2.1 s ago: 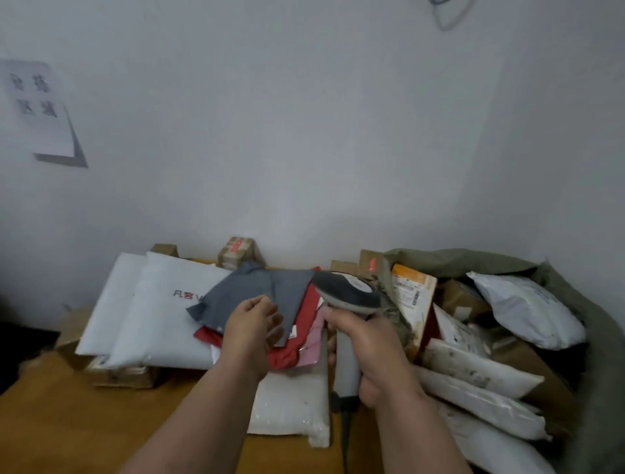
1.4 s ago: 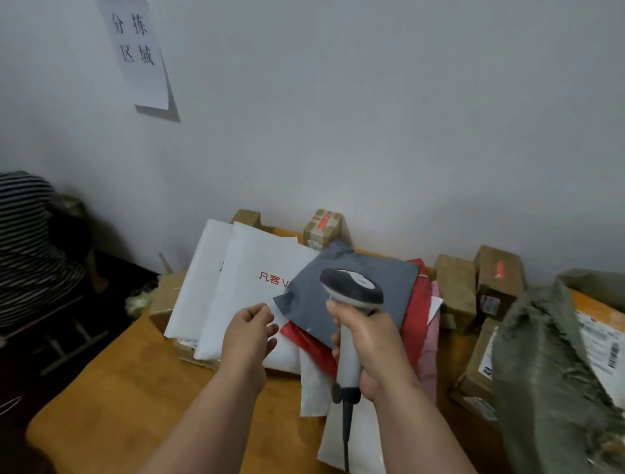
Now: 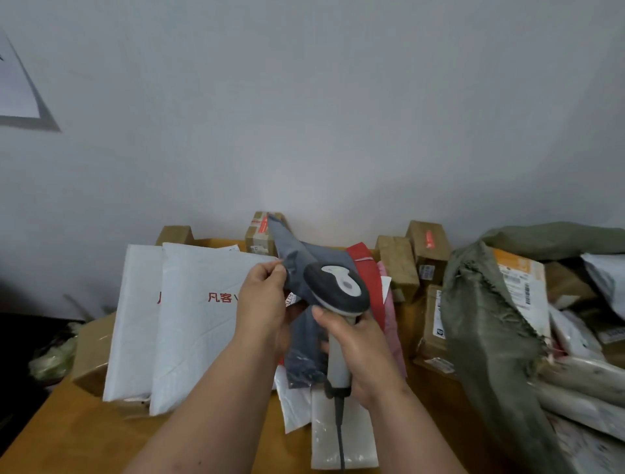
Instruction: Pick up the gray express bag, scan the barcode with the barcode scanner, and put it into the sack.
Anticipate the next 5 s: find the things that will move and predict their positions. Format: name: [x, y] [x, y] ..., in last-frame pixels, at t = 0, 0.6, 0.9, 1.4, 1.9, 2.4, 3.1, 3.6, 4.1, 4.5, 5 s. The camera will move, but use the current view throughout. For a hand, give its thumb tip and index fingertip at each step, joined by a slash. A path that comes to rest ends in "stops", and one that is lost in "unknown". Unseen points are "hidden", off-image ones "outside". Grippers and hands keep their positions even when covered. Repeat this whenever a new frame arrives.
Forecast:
handheld barcode scanner: [338, 327] [387, 327] [382, 353] [421, 319] [414, 324] [372, 374] [423, 340] [523, 367] [473, 336] [480, 342] [446, 340]
gray express bag: [305, 298] [322, 260] [341, 314] [348, 303] [350, 314] [325, 333] [353, 262] [384, 295] [368, 301] [377, 296] [360, 270]
left hand: [280, 269]/[292, 267] [324, 245]/[326, 222] [350, 284]/[340, 262] [309, 329]/[290, 323] [300, 287]/[335, 303] [243, 321]/[254, 336] [377, 235]/[380, 194] [456, 304]/[439, 262] [337, 354]/[315, 354] [326, 344]/[323, 335] [357, 240]/[352, 222]
right hand: [310, 308]/[323, 287] [383, 291]/[361, 296] [376, 317]/[372, 324] [413, 282]/[409, 277] [393, 308]/[387, 291] [345, 355]/[354, 351] [410, 310]/[394, 311] [522, 328]/[523, 330] [458, 311]/[471, 309] [463, 314]/[478, 311] [430, 312]/[435, 308]

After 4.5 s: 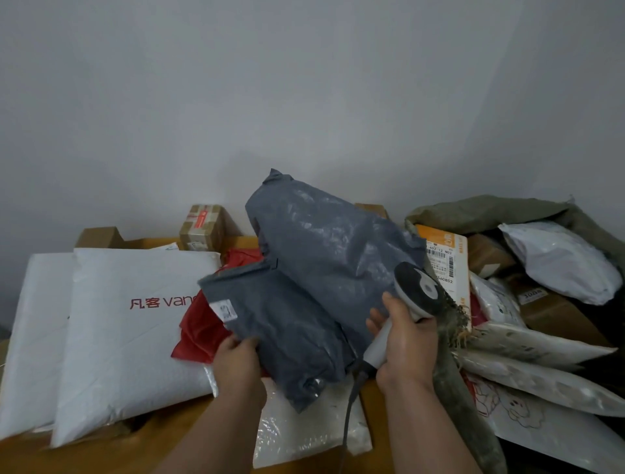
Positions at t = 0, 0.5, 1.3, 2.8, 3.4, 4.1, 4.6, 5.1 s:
handheld barcode scanner: [398, 321] [366, 323] [369, 334] [269, 339] [228, 345] [234, 334] [227, 312] [250, 314]
gray express bag: [312, 283] [290, 259] [295, 293] [244, 301] [225, 319] [215, 310] [205, 276] [206, 284]
left hand: [256, 340]/[255, 330] [264, 229]/[261, 211] [300, 349]/[290, 353] [166, 295]/[199, 289] [149, 345]/[116, 384] [147, 347]/[132, 325] [105, 308]/[103, 278] [104, 319]/[101, 283]
right hand: [383, 295]/[397, 290] [349, 296]/[357, 291] [352, 312]/[355, 313] [242, 322]/[245, 326] [199, 329]/[206, 331] [206, 320]/[212, 322] [196, 300]/[198, 298] [216, 307]/[226, 292]

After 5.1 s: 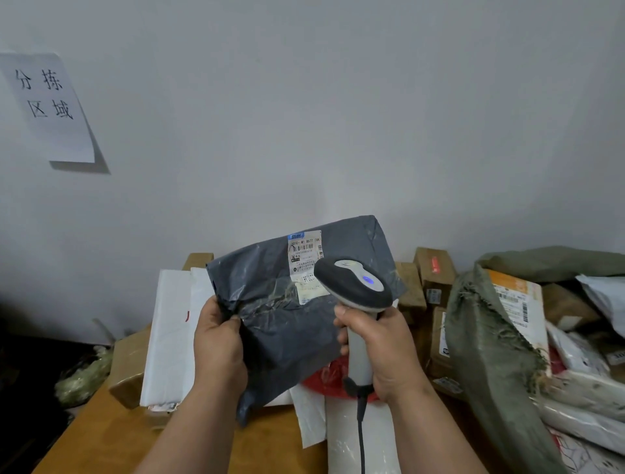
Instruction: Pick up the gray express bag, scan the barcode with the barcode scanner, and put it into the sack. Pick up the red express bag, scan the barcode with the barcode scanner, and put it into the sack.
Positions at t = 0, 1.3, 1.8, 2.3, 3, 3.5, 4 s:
handheld barcode scanner: [356, 321] [592, 377] outside outside [585, 337] [409, 355] [396, 347]
gray express bag: [298, 303] [456, 245] [597, 288] [550, 344] [609, 347] stops
left hand: [235, 317]/[239, 289] [420, 281]/[415, 240] [549, 259]/[569, 226] [542, 286]/[525, 271] [468, 285]/[447, 269] [349, 374]/[339, 350] [350, 386]/[345, 347]
right hand: [334, 311]/[335, 303] [565, 349]/[569, 347] outside outside [561, 313]/[550, 313] [386, 335]/[387, 338] [377, 328]/[380, 332]

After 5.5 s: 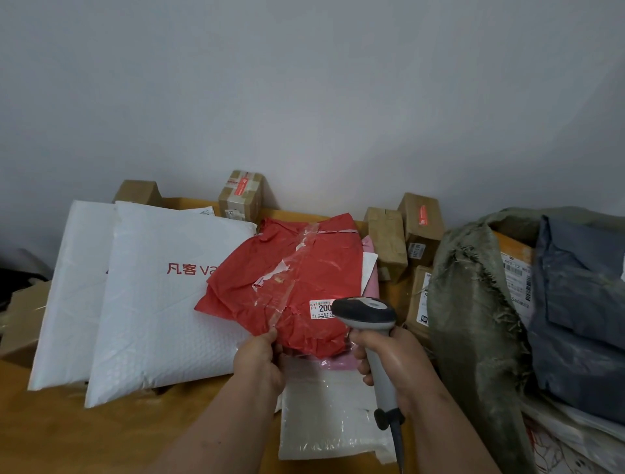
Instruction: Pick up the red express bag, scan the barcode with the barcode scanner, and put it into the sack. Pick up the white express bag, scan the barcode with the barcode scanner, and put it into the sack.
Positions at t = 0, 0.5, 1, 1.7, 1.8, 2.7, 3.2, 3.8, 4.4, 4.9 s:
handheld barcode scanner: [374, 350] [374, 346] [376, 346] [395, 334] [403, 342] outside hidden outside outside outside
red express bag: [291, 283] [290, 283] [289, 283] [309, 265] [312, 267] [366, 144] outside [530, 259] [577, 280] [583, 280]
left hand: [281, 333]/[277, 328] [280, 332]/[275, 328] [278, 331]/[273, 326] [284, 265]/[288, 256] [288, 250]/[296, 238] [600, 65]/outside unknown
right hand: [349, 338]/[350, 338] [349, 335]/[351, 334] [350, 334]/[350, 335] [372, 316]/[370, 322] [382, 317]/[379, 318] outside/[578, 336] outside outside outside outside

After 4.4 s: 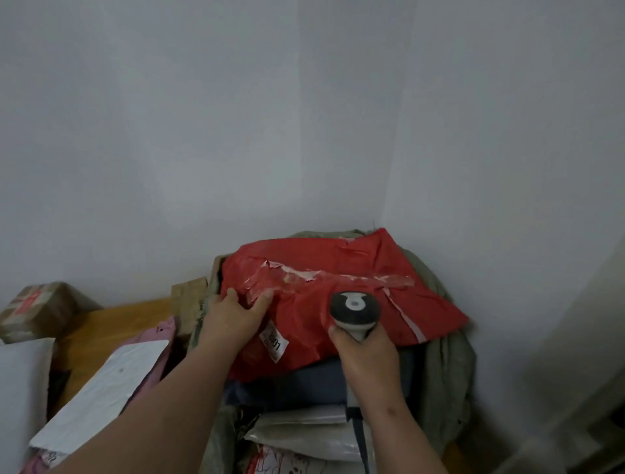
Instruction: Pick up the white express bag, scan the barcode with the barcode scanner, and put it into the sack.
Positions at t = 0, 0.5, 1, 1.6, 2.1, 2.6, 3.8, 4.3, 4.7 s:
handheld barcode scanner: [354, 323] [309, 334] [104, 456] [119, 426] [127, 409] outside outside outside outside
red express bag: [332, 293] [331, 292] [344, 297] stops
small white express bag: [101, 396] [101, 396] [101, 396] [101, 396] [66, 378] outside outside outside outside
left hand: [269, 290]/[230, 287] [236, 312]/[217, 287] [71, 430]/[66, 413] [121, 434]/[91, 414] [35, 434]/[50, 428] outside outside outside outside
right hand: [329, 321]/[344, 314] [281, 326]/[293, 323] [65, 454]/[84, 442] [94, 429]/[100, 429] [105, 410]/[110, 408] outside outside outside outside

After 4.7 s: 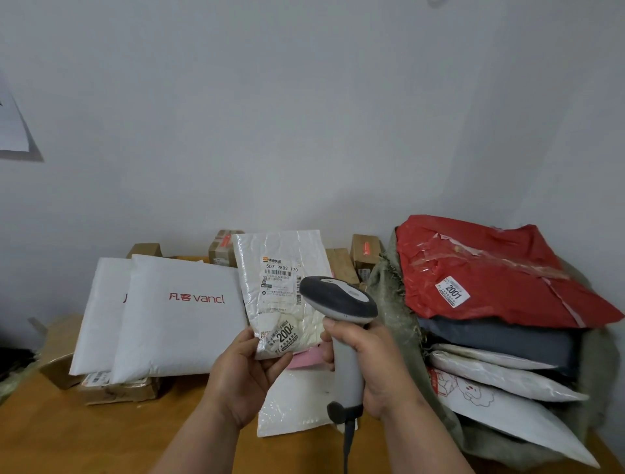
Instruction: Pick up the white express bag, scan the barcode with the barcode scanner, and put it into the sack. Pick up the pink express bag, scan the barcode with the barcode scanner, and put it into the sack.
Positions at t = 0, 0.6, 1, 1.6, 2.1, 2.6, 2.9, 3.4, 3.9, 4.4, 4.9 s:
handheld barcode scanner: [344, 337] [470, 317] [511, 248] [458, 259] [447, 267] [482, 263] [448, 286] [532, 295] outside [620, 343] outside
red express bag: [493, 272] [493, 272] [493, 272] [493, 272] [493, 272] [493, 272] [493, 272] [493, 272] [506, 298] [498, 293] [493, 286]
small white express bag: [283, 290] [412, 262] [472, 253] [469, 268] [456, 273] [463, 267] [471, 279] stops
green woven sack: [483, 347] [483, 347] [483, 347] [467, 329] [466, 277] [478, 307] [485, 304] [515, 308] [464, 302] [483, 295] [541, 290]
left hand: [263, 337]/[276, 321] [393, 298]/[403, 288] [448, 267]/[441, 254] [403, 246]/[397, 256] [392, 164]/[405, 167] [421, 267]/[378, 233] [390, 252]/[398, 251] [451, 250]/[431, 217] [553, 337]/[543, 304] [563, 334]/[557, 291] [542, 321]/[531, 299]
right hand: [320, 326]/[320, 324] [444, 301]/[454, 293] [491, 234]/[493, 233] [439, 250]/[442, 252] [431, 254]/[431, 256] [462, 253]/[464, 249] [431, 273]/[435, 270] [515, 281]/[516, 279] outside [608, 327]/[587, 328] outside

